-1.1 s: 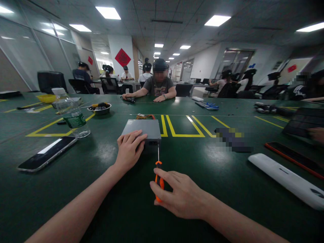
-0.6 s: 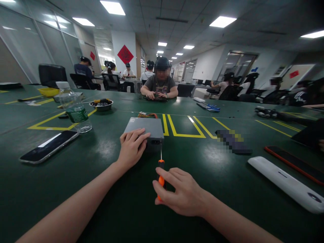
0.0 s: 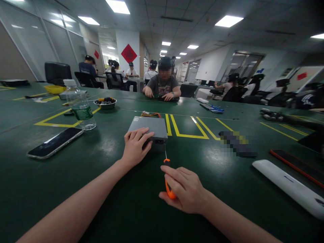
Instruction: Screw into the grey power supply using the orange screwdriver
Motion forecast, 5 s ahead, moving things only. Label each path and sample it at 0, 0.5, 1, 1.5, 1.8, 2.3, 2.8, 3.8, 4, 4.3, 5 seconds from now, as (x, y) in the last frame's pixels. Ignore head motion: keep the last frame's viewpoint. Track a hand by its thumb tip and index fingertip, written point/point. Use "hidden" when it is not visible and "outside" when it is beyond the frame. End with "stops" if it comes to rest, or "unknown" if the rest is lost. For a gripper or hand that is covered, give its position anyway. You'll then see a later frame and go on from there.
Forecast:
orange and black screwdriver: (168, 171) (160, 172) (158, 170) (152, 170) (154, 171) (153, 171) (152, 170) (152, 170) (153, 170) (158, 169) (156, 170)
right hand: (162, 195)/(163, 181) (158, 195)/(156, 186) (151, 194)/(152, 180) (142, 206)/(146, 185) (146, 202)/(143, 184) (147, 202)/(145, 182) (149, 203)/(144, 183) (146, 198)/(148, 182) (150, 186)/(146, 180) (150, 182)/(151, 178) (149, 186)/(150, 181)

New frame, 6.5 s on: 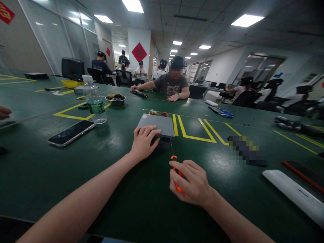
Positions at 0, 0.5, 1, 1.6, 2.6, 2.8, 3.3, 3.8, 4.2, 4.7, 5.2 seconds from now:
orange and black screwdriver: (175, 166) (179, 165) (180, 163) (174, 163) (175, 165) (172, 164) (172, 164) (171, 165) (167, 163) (162, 166) (160, 164)
right hand: (172, 177)/(169, 174) (177, 176)/(174, 174) (179, 174)/(176, 173) (173, 180)/(168, 175) (170, 178)/(172, 174) (168, 183)/(163, 171) (164, 184)/(166, 174) (168, 174)/(166, 171) (165, 173)/(163, 170) (161, 176)/(157, 174) (153, 189)/(155, 170)

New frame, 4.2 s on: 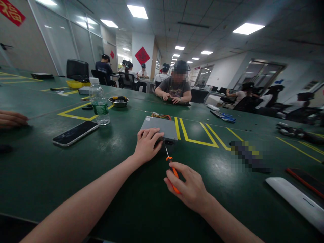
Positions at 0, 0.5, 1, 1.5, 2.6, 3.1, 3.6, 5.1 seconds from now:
orange and black screwdriver: (172, 167) (166, 170) (165, 168) stops
right hand: (169, 178)/(167, 174) (164, 180)/(160, 178) (158, 193)/(160, 174) (159, 192)/(157, 178) (161, 191)/(159, 180) (162, 189)/(157, 182) (163, 188)/(160, 181) (160, 190)/(158, 179)

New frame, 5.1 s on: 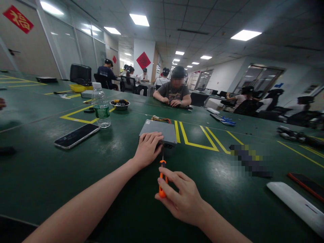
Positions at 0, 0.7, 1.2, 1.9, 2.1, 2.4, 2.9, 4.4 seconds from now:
orange and black screwdriver: (163, 171) (170, 171) (178, 175) (182, 172) (182, 171) (179, 171) (176, 173) (178, 171)
right hand: (159, 194)/(157, 183) (166, 184)/(168, 178) (176, 183)/(173, 183) (179, 180)/(176, 179) (179, 179)/(176, 178) (176, 190)/(173, 177) (168, 189)/(168, 184) (178, 195)/(172, 181)

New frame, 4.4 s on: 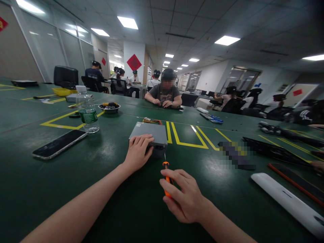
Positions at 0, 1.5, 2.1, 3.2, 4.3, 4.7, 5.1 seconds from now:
orange and black screwdriver: (167, 172) (163, 175) (161, 175) (157, 175) (155, 172) (153, 173) (153, 174)
right hand: (167, 197)/(161, 183) (157, 204)/(160, 185) (156, 204)/(155, 185) (154, 200)/(156, 187) (157, 199)/(148, 186) (149, 204)/(149, 185) (151, 197)/(150, 190)

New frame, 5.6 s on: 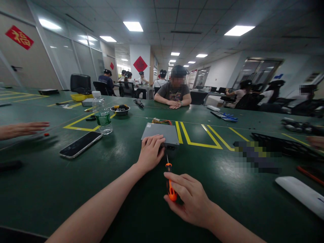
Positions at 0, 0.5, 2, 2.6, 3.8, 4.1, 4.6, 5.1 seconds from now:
orange and black screwdriver: (170, 174) (169, 174) (169, 175) (164, 175) (189, 175) (188, 174) (180, 176) (183, 176)
right hand: (168, 195)/(168, 188) (168, 197)/(167, 187) (167, 198)/(167, 184) (163, 199)/(157, 186) (188, 181)/(185, 182) (186, 180)/(183, 181) (177, 193)/(174, 180) (178, 185)/(178, 181)

